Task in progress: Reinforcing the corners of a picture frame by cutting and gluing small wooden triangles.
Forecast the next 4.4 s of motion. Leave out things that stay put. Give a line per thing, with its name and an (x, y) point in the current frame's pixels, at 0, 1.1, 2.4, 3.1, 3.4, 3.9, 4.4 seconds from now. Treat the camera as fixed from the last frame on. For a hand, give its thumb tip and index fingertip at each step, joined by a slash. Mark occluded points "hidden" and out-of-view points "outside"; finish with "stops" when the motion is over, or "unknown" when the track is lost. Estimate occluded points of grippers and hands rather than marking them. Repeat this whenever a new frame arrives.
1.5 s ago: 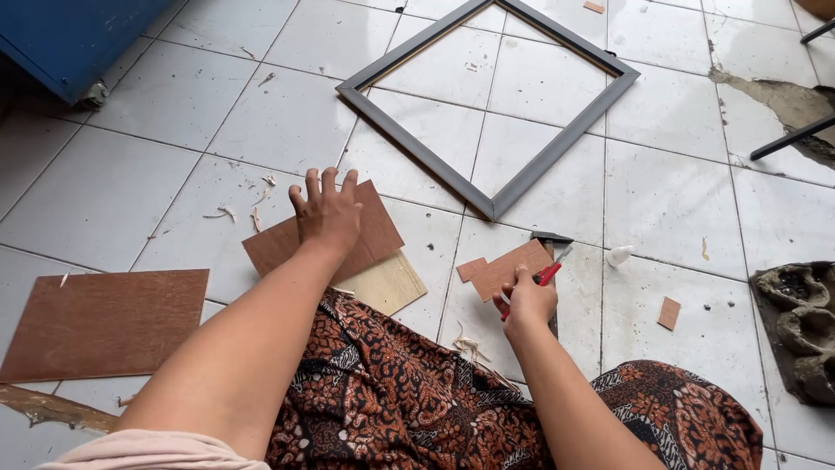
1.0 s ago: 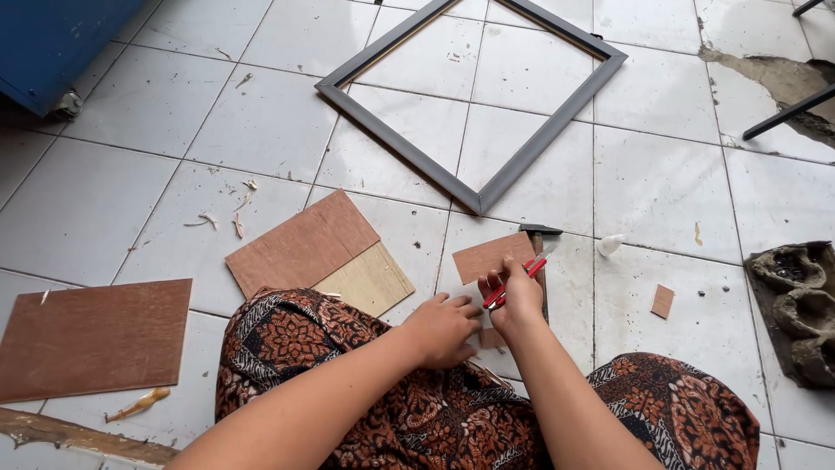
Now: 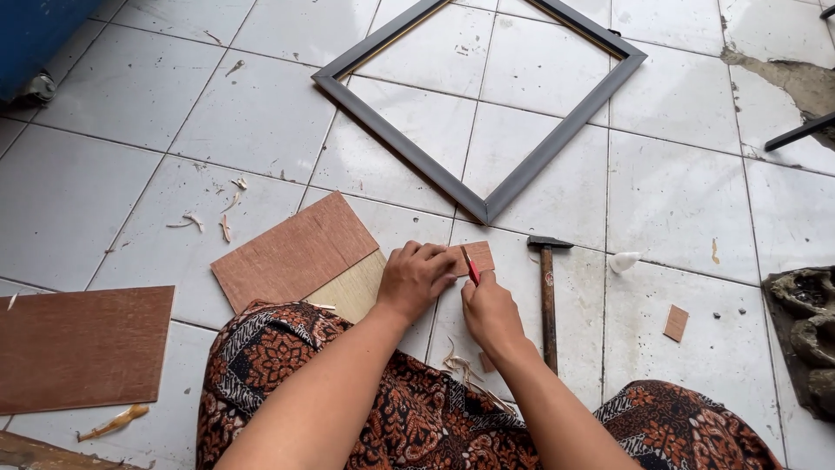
red utility knife: (472, 270) (534, 269) (494, 276) (475, 279) (483, 316) (510, 289) (485, 290)
small plywood workpiece: (467, 260) (468, 280) (466, 267) (463, 266) (463, 268) (465, 321) (472, 319)
left hand: (452, 276)/(450, 263) (457, 278)/(458, 268) (447, 287)/(451, 278) (453, 280)/(442, 279) (450, 283)/(442, 277) (464, 310)/(462, 308) (437, 308)/(439, 295)
right hand: (472, 284)/(479, 291) (508, 290)/(515, 277) (491, 287)/(498, 296) (478, 295)/(485, 302) (486, 336)/(492, 339) (482, 317)/(484, 295) (463, 321)/(475, 322)

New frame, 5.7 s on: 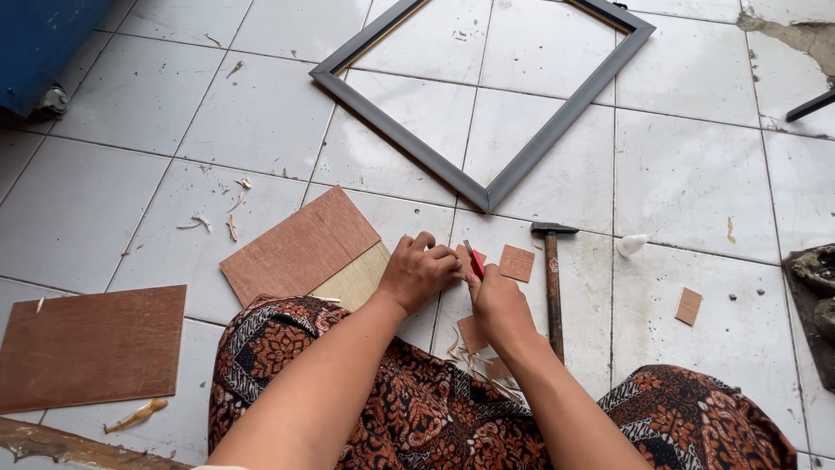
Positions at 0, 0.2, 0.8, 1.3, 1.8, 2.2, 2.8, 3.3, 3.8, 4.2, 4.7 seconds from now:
red utility knife: (476, 264) (471, 263) (479, 287) (514, 284) (500, 267) (472, 253) (474, 265) (507, 295) (501, 283) (528, 279) (498, 290)
small plywood workpiece: (470, 262) (469, 261) (467, 265) (468, 267) (464, 256) (465, 249) (465, 252) (467, 249) (463, 309) (443, 303) (452, 299)
left hand: (460, 272)/(451, 265) (461, 271)/(451, 265) (463, 273)/(449, 259) (455, 273)/(460, 258) (446, 260)/(453, 245) (454, 258)/(451, 256) (458, 258)/(445, 252) (459, 255)/(460, 246) (454, 314)/(455, 305) (442, 308)/(440, 297) (456, 304)/(458, 283)
right hand: (473, 274)/(486, 280) (470, 275)/(481, 281) (483, 308)/(491, 312) (493, 306)/(509, 290) (498, 277)/(489, 289) (474, 264)/(481, 274) (477, 278)/(487, 286) (497, 309)/(498, 327) (478, 317)/(487, 308) (494, 313)/(503, 307) (465, 312)/(474, 305)

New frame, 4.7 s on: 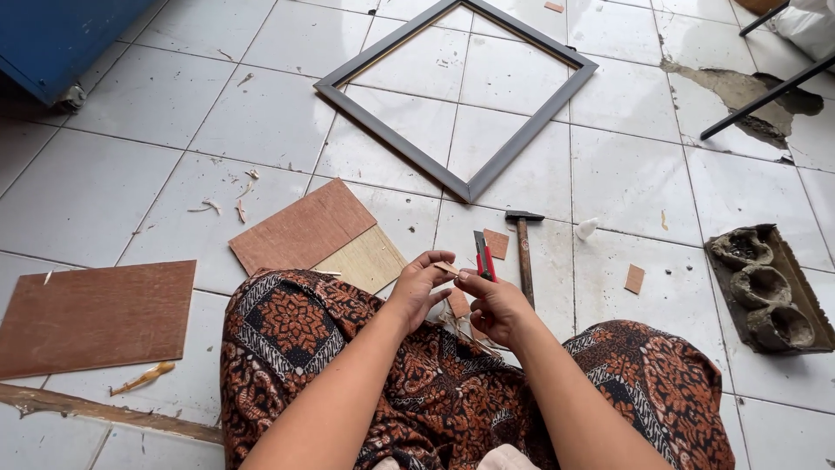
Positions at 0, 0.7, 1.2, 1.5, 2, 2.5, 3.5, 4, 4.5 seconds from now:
red utility knife: (485, 260) (486, 274) (473, 287) (475, 284) (482, 281) (480, 285) (478, 279) stops
left hand: (451, 275)/(452, 258) (438, 256)/(445, 268) (433, 252)/(439, 265) (436, 258)/(442, 265) stops
right hand: (459, 276)/(465, 275) (483, 286)/(484, 297) (470, 285)/(481, 308) (472, 282)/(481, 303) stops

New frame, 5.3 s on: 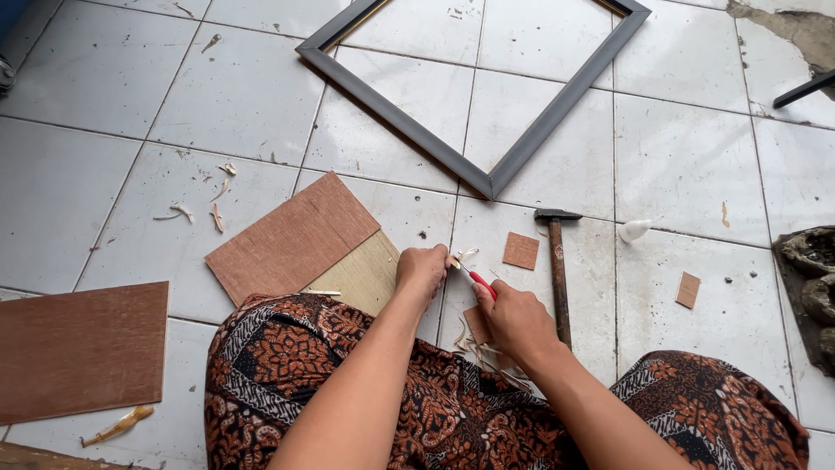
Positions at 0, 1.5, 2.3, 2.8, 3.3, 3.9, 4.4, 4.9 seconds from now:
red utility knife: (480, 282) (499, 300) (491, 301) (489, 302) (489, 300) (483, 288) (477, 280) (478, 280)
right hand: (478, 286)/(489, 303) (496, 309)/(507, 334) (490, 311)/(507, 327) (487, 311)/(505, 327) (486, 310)/(507, 323) (479, 299)/(499, 311) (472, 288)/(493, 305) (475, 287)/(494, 305)

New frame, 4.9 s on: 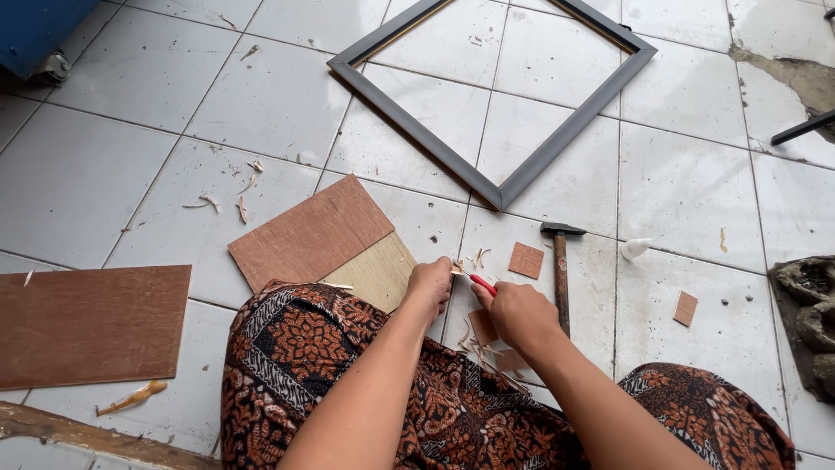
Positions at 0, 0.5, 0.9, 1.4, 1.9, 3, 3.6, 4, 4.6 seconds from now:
red utility knife: (481, 283) (502, 283) (504, 306) (521, 314) (526, 321) stops
small white glue bottle: (634, 248) (634, 248) (634, 248) (634, 248) (656, 264) (542, 214) stops
small plywood workpiece: (457, 266) (471, 257) (500, 283) (510, 276) (501, 215) (499, 186) stops
left hand: (447, 266)/(448, 277) (461, 253)/(457, 281) (494, 279)/(480, 311) (504, 281)/(512, 302) (491, 218)/(485, 229) (495, 188)/(485, 203) stops
right hand: (480, 284)/(496, 305) (504, 289)/(516, 292) (510, 268)/(505, 275) (588, 266)/(597, 289) (638, 258)/(641, 259) (531, 222)/(540, 228) stops

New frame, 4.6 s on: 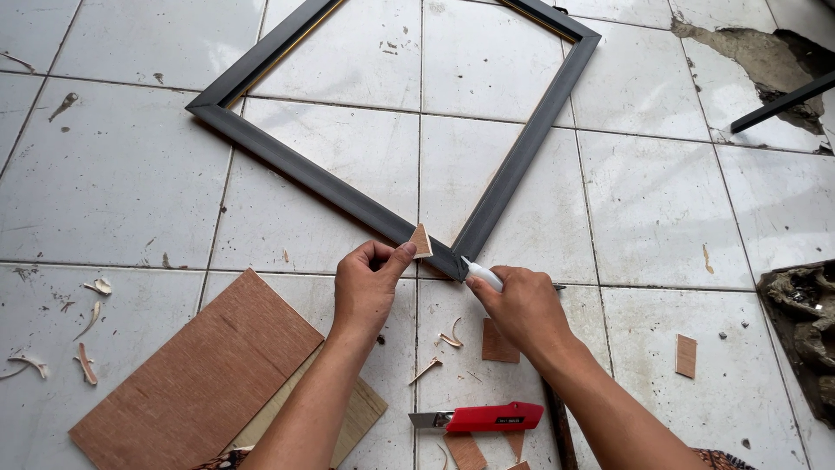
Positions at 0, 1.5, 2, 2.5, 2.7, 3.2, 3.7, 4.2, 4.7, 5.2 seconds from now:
small white glue bottle: (483, 274) (470, 289) (464, 286) (494, 283) (576, 272) (589, 274) stops
small plywood workpiece: (420, 243) (420, 241) (418, 243) (428, 247) (451, 256) (460, 260) (470, 283) (460, 262) stops
left hand: (414, 247)/(405, 266) (413, 244)/(406, 264) (412, 247)/(404, 266) (418, 250)/(412, 268) (432, 261)/(434, 277) (436, 263)/(441, 280) (447, 278)/(448, 300) (446, 300)/(437, 245) (442, 330)/(449, 261) (439, 322)/(447, 261)
right hand: (473, 283)/(483, 284) (459, 300)/(474, 298) (453, 294)/(468, 291) (485, 286)/(495, 294) (564, 272)/(563, 264) (575, 299)/(590, 285) (468, 302)/(486, 258) (455, 276)/(480, 242) (454, 277)/(476, 242) (464, 287)/(467, 257)

